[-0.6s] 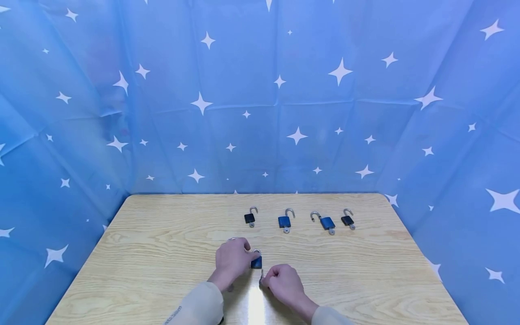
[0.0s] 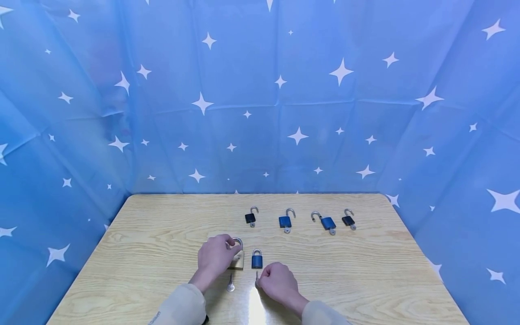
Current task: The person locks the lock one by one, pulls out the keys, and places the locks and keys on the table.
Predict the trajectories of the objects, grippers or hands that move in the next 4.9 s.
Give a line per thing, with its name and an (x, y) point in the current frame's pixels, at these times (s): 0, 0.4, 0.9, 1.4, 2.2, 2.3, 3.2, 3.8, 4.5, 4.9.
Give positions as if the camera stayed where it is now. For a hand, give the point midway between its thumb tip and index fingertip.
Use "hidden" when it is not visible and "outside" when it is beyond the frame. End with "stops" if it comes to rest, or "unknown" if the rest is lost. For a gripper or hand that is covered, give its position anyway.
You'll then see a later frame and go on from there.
small black padlock: (250, 218) (250, 218) (250, 218) (250, 218) (250, 218) (250, 218) (253, 216) (256, 223) (256, 222) (264, 230)
small silver key: (253, 226) (253, 226) (253, 226) (253, 226) (253, 226) (253, 226) hidden hidden (256, 232) (263, 241)
left hand: (244, 246) (244, 247) (244, 247) (244, 246) (252, 230) (253, 231) (258, 222) (261, 227) (261, 227) (269, 232)
right hand: (267, 285) (269, 286) (268, 286) (270, 281) (294, 250) (295, 248) (299, 245) stops

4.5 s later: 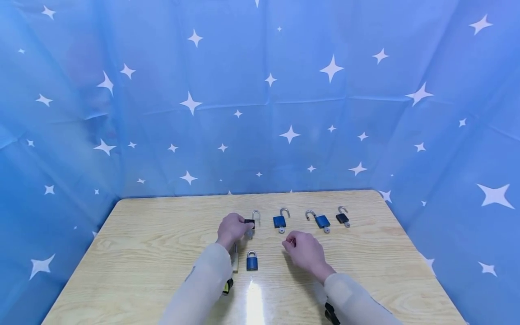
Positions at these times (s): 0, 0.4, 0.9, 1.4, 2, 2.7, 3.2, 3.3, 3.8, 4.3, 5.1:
small black padlock: (250, 223) (258, 231) (269, 250) (273, 257) (274, 259) (276, 260) (275, 260) (276, 260) (273, 263) (273, 263) (269, 256)
small silver key: (250, 234) (258, 243) (268, 262) (273, 270) (274, 272) (276, 272) (276, 273) (277, 273) (274, 275) (273, 276) (270, 269)
left hand: (255, 228) (263, 233) (274, 252) (279, 259) (282, 262) (285, 262) (285, 263) (284, 262) (282, 264) (282, 264) (279, 257)
right hand: (291, 245) (292, 243) (290, 241) (287, 238) (281, 241) (280, 244) (279, 246) (279, 247) (278, 253) (278, 251) (281, 262)

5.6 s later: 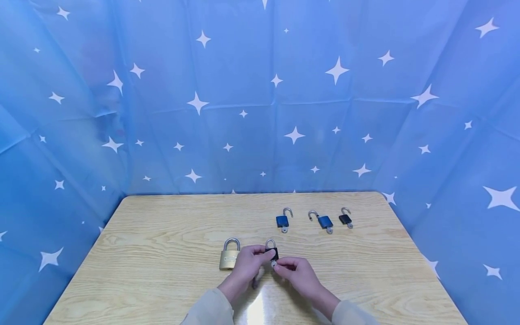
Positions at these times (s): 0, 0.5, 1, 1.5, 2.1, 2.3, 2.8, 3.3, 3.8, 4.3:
small silver key: (274, 265) (275, 265) (276, 266) (276, 267) (275, 272) (276, 278) stops
left hand: (281, 254) (282, 253) (284, 255) (283, 255) (280, 252) (279, 254) (274, 260) (277, 262) (276, 264) (273, 255)
right hand: (279, 266) (280, 263) (281, 266) (281, 270) (282, 279) (283, 282) (288, 287) (288, 286) stops

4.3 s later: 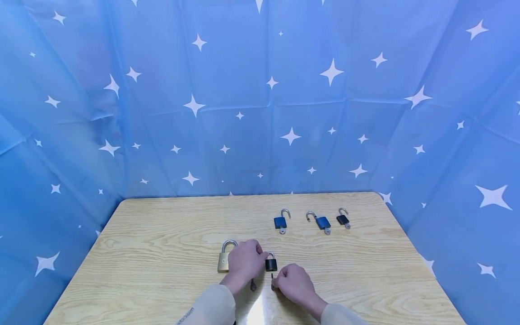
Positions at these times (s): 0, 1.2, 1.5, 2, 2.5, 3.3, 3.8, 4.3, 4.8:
round-headed silver key: (283, 231) (283, 231) (283, 231) (283, 231) (283, 231) (283, 231) (281, 235) (278, 240) (275, 240)
left hand: (271, 256) (265, 257) (265, 257) (267, 253) (276, 240) (287, 227) (286, 229) (283, 231) (278, 233)
right hand: (282, 286) (283, 284) (284, 284) (294, 272) (311, 253) (316, 247) (315, 249) (312, 249) (310, 245)

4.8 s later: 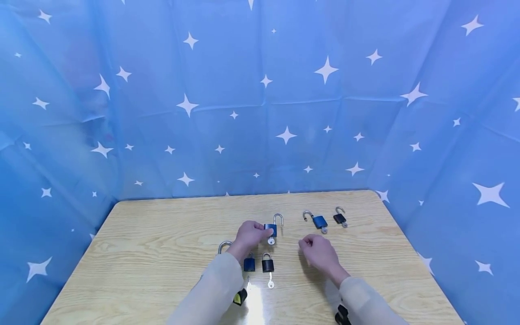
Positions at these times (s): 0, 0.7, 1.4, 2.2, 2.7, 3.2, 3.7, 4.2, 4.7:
larger blue padlock: (271, 229) (281, 249) (283, 254) (287, 256) (287, 258) (286, 259) (285, 260) (287, 259) (283, 252)
round-headed silver key: (271, 241) (282, 262) (284, 268) (288, 272) (290, 272) (288, 273) (288, 275) (288, 275) (286, 268)
left hand: (275, 233) (286, 252) (289, 256) (297, 261) (296, 263) (297, 261) (296, 263) (296, 264) (293, 256)
right hand: (306, 245) (300, 229) (294, 233) (290, 236) (289, 239) (290, 243) (289, 246) (293, 242) (299, 260)

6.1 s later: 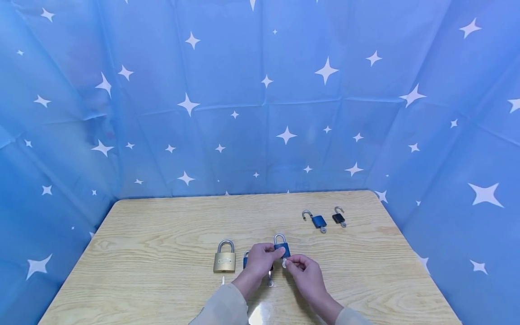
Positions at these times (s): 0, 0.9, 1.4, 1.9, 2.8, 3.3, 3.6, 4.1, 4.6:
larger blue padlock: (282, 248) (280, 248) (282, 254) (285, 258) stops
round-headed silver key: (285, 264) (284, 271) (290, 279) stops
left hand: (289, 254) (289, 253) (288, 258) (289, 262) (288, 260) (280, 253) (275, 255) (271, 257) (271, 258)
right hand: (292, 262) (292, 277) (302, 282) (304, 283) (300, 284) (300, 283) (300, 282) (301, 280) (311, 251)

